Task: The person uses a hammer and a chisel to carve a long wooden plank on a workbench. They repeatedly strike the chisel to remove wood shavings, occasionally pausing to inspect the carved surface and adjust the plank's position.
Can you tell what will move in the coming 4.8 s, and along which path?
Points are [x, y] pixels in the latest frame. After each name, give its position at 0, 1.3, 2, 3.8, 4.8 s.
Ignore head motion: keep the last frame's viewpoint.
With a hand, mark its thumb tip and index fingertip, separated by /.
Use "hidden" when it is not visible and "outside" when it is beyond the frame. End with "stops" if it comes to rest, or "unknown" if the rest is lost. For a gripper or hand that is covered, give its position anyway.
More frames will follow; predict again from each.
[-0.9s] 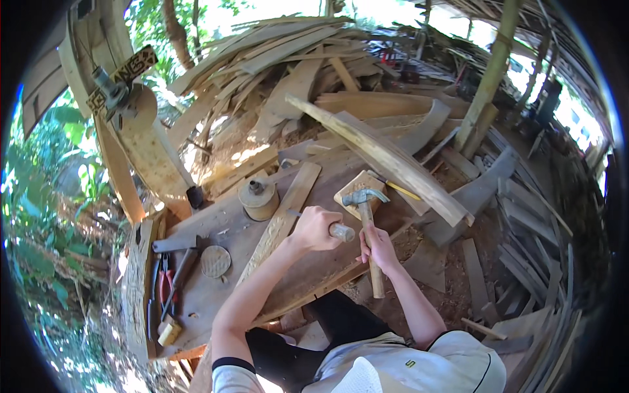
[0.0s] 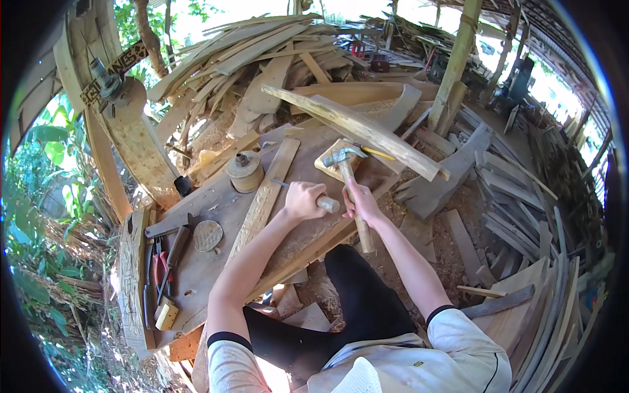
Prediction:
claw hammer with wooden handle: [349, 178] [339, 183] [354, 182] [358, 250] [400, 263]
wood-handled chisel: [320, 200] [307, 208] [318, 215] [300, 197] [312, 200]
left hand: [325, 203]/[321, 198] [315, 201]/[307, 200] [328, 209]/[317, 207] [310, 188]/[301, 192] [323, 194]/[313, 197]
right hand: [350, 177]/[345, 197] [340, 183]/[335, 203] [358, 182]/[348, 201] [348, 265]/[343, 254] [360, 263]/[361, 264]

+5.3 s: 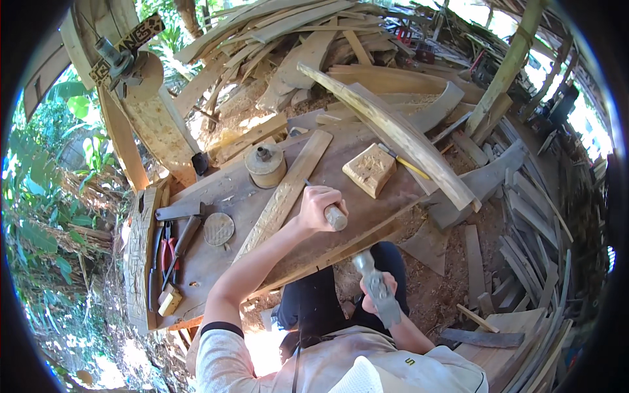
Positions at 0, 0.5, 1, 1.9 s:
claw hammer with wooden handle: [377, 290] [365, 282] [378, 271] [388, 268]
wood-handled chisel: [330, 211] [326, 210] [322, 209] [267, 159]
left hand: [343, 206]/[332, 208] [338, 203]/[328, 205] [334, 200]/[325, 203] [293, 152]/[284, 159]
right hand: [359, 280]/[358, 280] [347, 281]/[348, 280] [368, 279]/[362, 278] [389, 274]/[374, 280]

